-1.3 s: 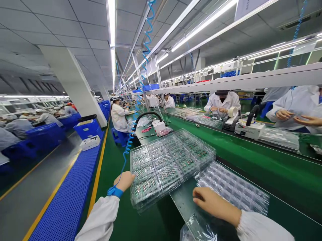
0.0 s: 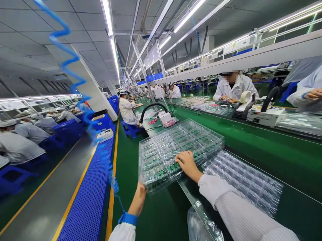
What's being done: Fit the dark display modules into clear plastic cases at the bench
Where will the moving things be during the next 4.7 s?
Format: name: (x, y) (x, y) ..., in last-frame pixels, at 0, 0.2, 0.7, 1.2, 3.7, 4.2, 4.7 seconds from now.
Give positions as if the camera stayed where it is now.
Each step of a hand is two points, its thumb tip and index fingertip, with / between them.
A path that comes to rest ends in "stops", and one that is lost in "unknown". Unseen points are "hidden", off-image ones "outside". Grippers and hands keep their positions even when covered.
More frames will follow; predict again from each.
clear plastic compartment tray: (177, 148) (177, 148) (173, 132) (157, 126) (159, 156) (166, 153) (165, 153)
left hand: (142, 177)/(148, 175) (150, 176)/(148, 172) (149, 179)/(146, 176) (149, 179)/(147, 176) unknown
right hand: (174, 161)/(175, 159) (174, 162)/(175, 160) (164, 156)/(166, 155) (148, 155)/(150, 159) (142, 181)/(150, 180) (141, 188)/(151, 186) (138, 161)/(146, 166)

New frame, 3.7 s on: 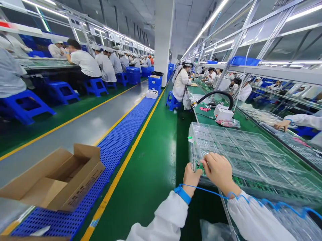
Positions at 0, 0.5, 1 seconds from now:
clear plastic compartment tray: (242, 153) (251, 156) (257, 156)
right hand: (202, 158)/(205, 162) (194, 161)/(202, 167) (207, 138)/(210, 147)

